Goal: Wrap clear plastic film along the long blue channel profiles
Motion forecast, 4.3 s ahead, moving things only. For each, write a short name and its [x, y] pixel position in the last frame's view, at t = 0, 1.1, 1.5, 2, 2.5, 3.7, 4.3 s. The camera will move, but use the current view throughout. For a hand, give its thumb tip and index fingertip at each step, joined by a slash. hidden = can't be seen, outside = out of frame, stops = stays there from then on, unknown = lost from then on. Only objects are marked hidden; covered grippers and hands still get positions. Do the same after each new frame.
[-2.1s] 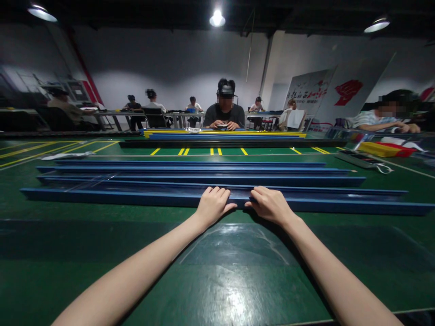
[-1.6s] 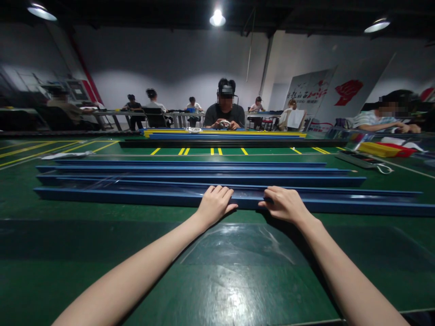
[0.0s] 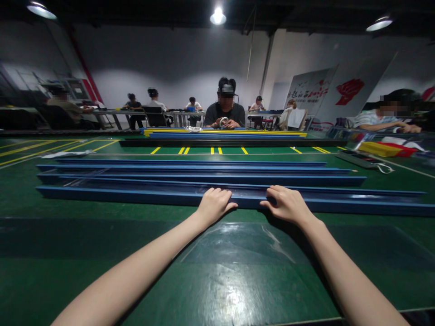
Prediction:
long blue channel profile: [241, 197] [241, 198] [241, 198] [241, 198] [241, 197] [264, 198] [265, 198]
right hand: [262, 201]/[269, 201] [256, 201]/[260, 199] [256, 201]/[262, 200] [255, 200]/[262, 201] [245, 200]/[249, 200] [271, 200]/[277, 201] [251, 202]/[256, 201]

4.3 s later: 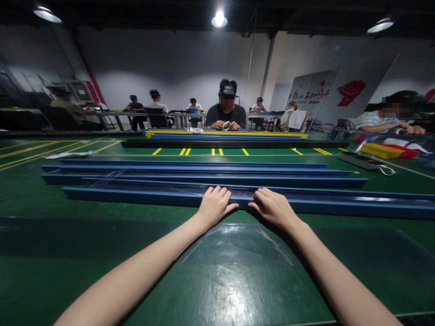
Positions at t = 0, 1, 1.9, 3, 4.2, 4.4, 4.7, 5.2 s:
long blue channel profile: [265, 199] [274, 200] stops
right hand: [251, 203]/[257, 202] [262, 201]/[268, 203] [257, 203]/[256, 199] [257, 203]/[253, 195] [258, 202]/[258, 203] [255, 202]/[257, 202] [251, 200]/[254, 202] [253, 199]/[255, 201]

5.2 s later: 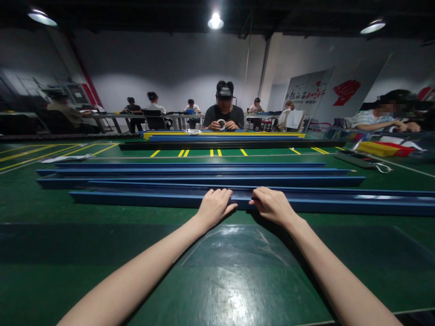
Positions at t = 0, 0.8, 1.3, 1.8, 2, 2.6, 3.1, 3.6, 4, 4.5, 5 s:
long blue channel profile: [273, 200] [287, 200] [292, 200] [292, 200] [293, 200] [295, 201] [301, 201] stops
right hand: [251, 199]/[254, 201] [266, 199]/[269, 203] [272, 200]/[277, 202] [262, 202]/[269, 202] [255, 202]/[261, 201] [256, 200]/[262, 201] [263, 200]/[269, 202] [261, 202]/[262, 202] [255, 203]/[252, 200] [253, 205]/[249, 197] [253, 204]/[249, 197]

